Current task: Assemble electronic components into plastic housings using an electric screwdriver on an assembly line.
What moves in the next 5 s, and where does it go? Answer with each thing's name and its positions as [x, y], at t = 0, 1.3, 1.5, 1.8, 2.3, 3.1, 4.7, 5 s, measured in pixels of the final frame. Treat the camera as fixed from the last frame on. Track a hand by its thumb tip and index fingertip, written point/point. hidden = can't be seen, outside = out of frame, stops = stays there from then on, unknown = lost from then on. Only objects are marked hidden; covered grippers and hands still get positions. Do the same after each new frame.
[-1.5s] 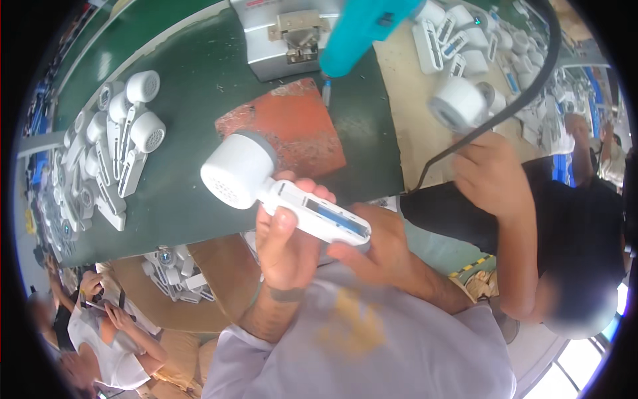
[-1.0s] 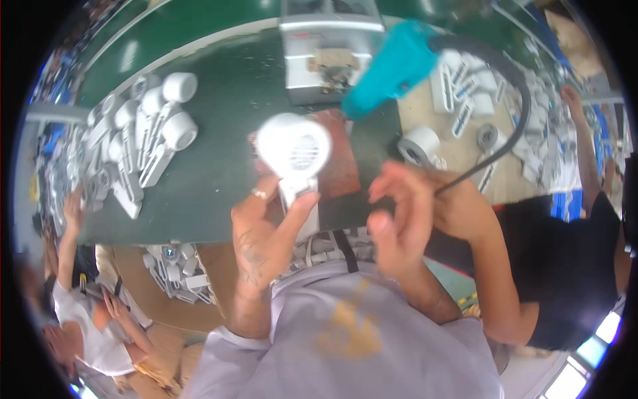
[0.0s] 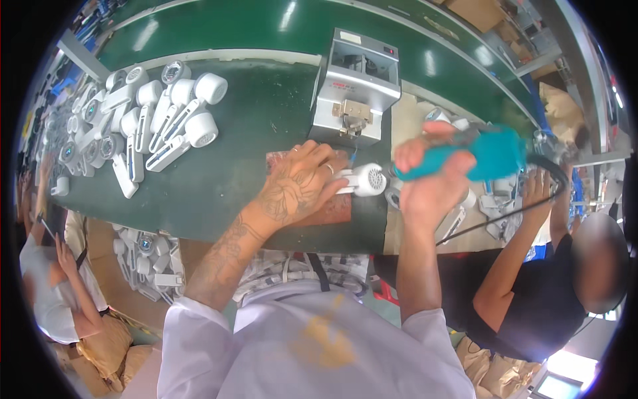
teal electric screwdriver: [467, 158] [408, 130] [409, 125] [415, 90] [430, 143] [412, 145] [464, 269] [463, 236]
white handheld fan: hidden hidden hidden hidden hidden hidden [416, 185] [434, 193]
left hand: [338, 186]/[340, 166] [342, 190]/[342, 161] [343, 188]/[342, 159] [338, 186]/[343, 158] [335, 182]/[341, 158] [335, 191]/[339, 164] [399, 203]/[396, 187] [401, 209]/[407, 191]
right hand: [477, 160]/[423, 126] [401, 129]/[374, 129] [395, 121]/[371, 123] [398, 88]/[379, 85] [417, 139]/[383, 126] [406, 154]/[380, 143] [443, 271]/[449, 245] [445, 242]/[446, 215]

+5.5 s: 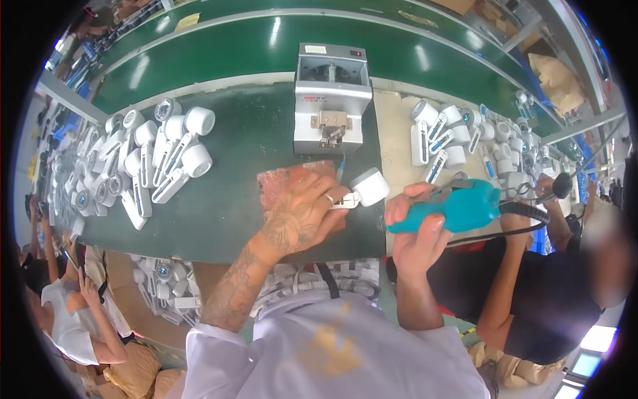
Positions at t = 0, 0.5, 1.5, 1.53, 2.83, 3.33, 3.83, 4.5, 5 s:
teal electric screwdriver: [449, 210] [424, 204] [431, 175] [424, 173] [416, 111] [371, 95] [384, 135] [378, 91] [402, 141]
white handheld fan: [357, 196] [352, 196] [354, 202] [350, 203] [339, 188] stops
left hand: [341, 211]/[346, 192] [340, 212]/[345, 194] [346, 210]/[334, 197] [345, 212]/[333, 199] [332, 194]/[329, 175] [336, 201]/[328, 176] [336, 202]/[327, 178] [332, 196]/[326, 177] [331, 196]/[329, 174]
right hand: [438, 221]/[416, 189] [405, 213]/[394, 190] [415, 181]/[380, 154] [413, 181]/[379, 152] [405, 114]/[370, 105] [351, 97]/[340, 102] [363, 135]/[351, 136] [353, 88]/[345, 91] [389, 140]/[363, 131]

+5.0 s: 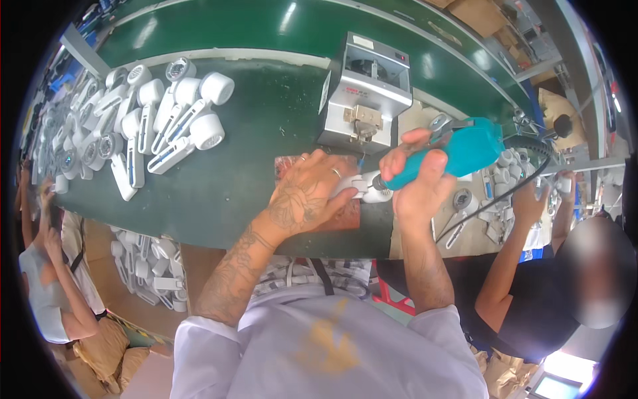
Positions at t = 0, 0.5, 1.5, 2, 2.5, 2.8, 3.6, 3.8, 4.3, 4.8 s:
teal electric screwdriver: [447, 156] [433, 167] [441, 287] [484, 261] [474, 244] [474, 226] [420, 102] [418, 97] [439, 150] [422, 143]
white handheld fan: [359, 186] [357, 186] [79, 119] hidden hidden hidden hidden hidden hidden hidden
white handheld fan: hidden hidden hidden [420, 196] [402, 207] [372, 201] [361, 196] [358, 190] stops
left hand: [351, 193]/[351, 170] [350, 193]/[352, 168] [90, 129]/[84, 112] [437, 213]/[414, 212] [389, 223]/[386, 208] [358, 214]/[356, 197] [359, 208]/[354, 184] [358, 204]/[352, 178] [357, 205]/[351, 179] [357, 199]/[343, 176]
right hand: [442, 154]/[405, 136] [417, 171]/[392, 163] [404, 277]/[417, 264] [473, 272]/[465, 245] [466, 249]/[454, 230] [488, 241]/[441, 206] [403, 96]/[385, 97] [402, 97]/[384, 102] [426, 149]/[396, 135] [408, 142]/[385, 141]

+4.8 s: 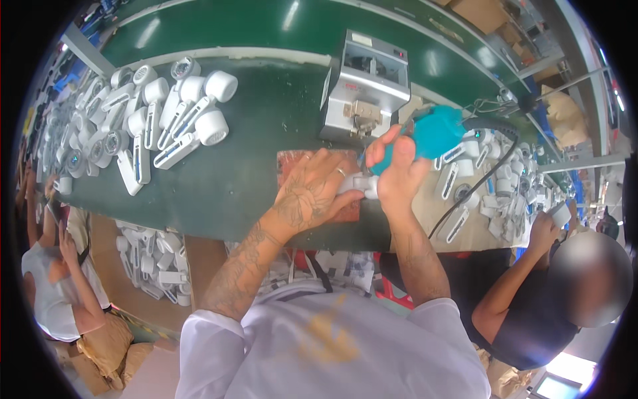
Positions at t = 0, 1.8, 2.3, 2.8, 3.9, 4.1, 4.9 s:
teal electric screwdriver: [421, 139] [474, 239] [464, 264] [469, 271] [420, 100] [435, 122] [412, 126]
white handheld fan: [359, 185] [331, 174] hidden hidden hidden hidden hidden
white handheld fan: hidden hidden [441, 204] [436, 199] [356, 176] stops
left hand: [358, 194]/[345, 171] [303, 199]/[299, 177] [347, 143]/[333, 132] [415, 207]/[408, 192] [353, 186]/[351, 160] [354, 185]/[352, 159] [353, 187]/[344, 162]
right hand: [406, 137]/[385, 137] [487, 253]/[445, 215] [456, 279]/[436, 243] [457, 283]/[442, 248] [406, 93]/[385, 96] [422, 116]/[392, 115] [395, 121]/[377, 124]

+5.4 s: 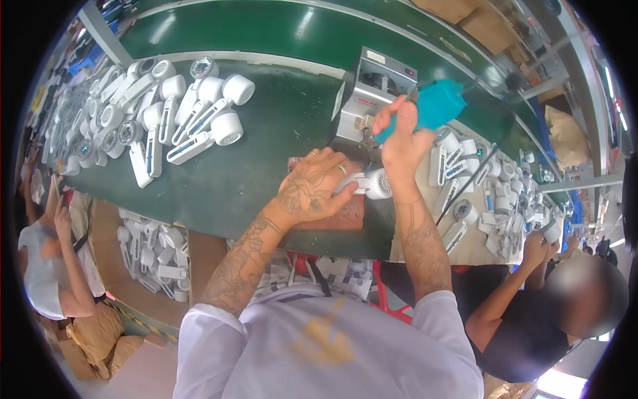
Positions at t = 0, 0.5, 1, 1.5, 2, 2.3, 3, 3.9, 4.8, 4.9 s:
teal electric screwdriver: [424, 110] [436, 163] [417, 158] [469, 259] [461, 265] [468, 279] [450, 127] [426, 149] [424, 115] [424, 114]
white handheld fan: [363, 184] [362, 184] [352, 180] [143, 108] hidden hidden hidden hidden hidden hidden
white handheld fan: [440, 153] hidden hidden hidden [450, 148] [437, 143] [365, 193] stops
left hand: [352, 187]/[355, 170] [351, 187]/[357, 169] [346, 186]/[349, 167] [157, 141]/[153, 120] [450, 168]/[436, 144] [440, 155]/[423, 144] [353, 199]/[355, 179] [357, 200]/[358, 173] [352, 192]/[358, 173] [351, 191]/[357, 172]
right hand: [407, 104]/[395, 105] [421, 158]/[402, 151] [399, 156]/[383, 159] [473, 262]/[442, 234] [456, 280]/[433, 248] [461, 293]/[442, 260] [436, 119]/[415, 109] [404, 142]/[391, 139] [405, 106]/[395, 105] [405, 105]/[394, 104]

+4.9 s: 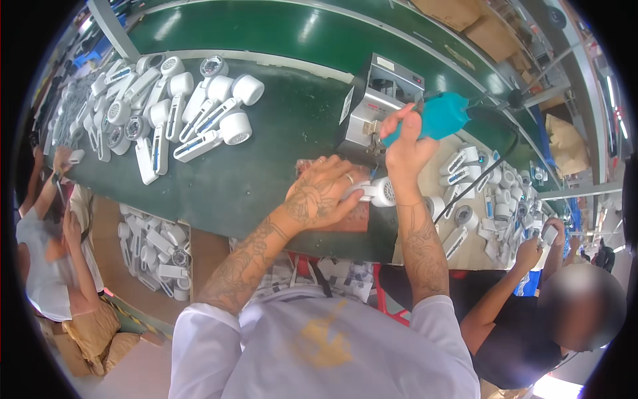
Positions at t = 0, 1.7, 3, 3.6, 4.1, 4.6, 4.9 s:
teal electric screwdriver: [430, 120] [453, 264] [460, 155] [438, 144] [436, 153] [425, 148] [437, 119]
white handheld fan: [368, 193] [101, 119] hidden hidden hidden hidden hidden
white handheld fan: [434, 210] [434, 210] [372, 191] [366, 187] stops
left hand: [357, 193]/[362, 175] [108, 138]/[107, 115] [355, 192]/[357, 175] [361, 196]/[361, 171] [361, 198]/[361, 172] [359, 197]/[355, 175] [353, 189]/[358, 172]
right hand: [411, 110]/[400, 110] [446, 273]/[428, 250] [456, 151]/[424, 136] [418, 132]/[402, 129] [416, 144]/[404, 140] [414, 142]/[396, 144] [419, 110]/[406, 108]

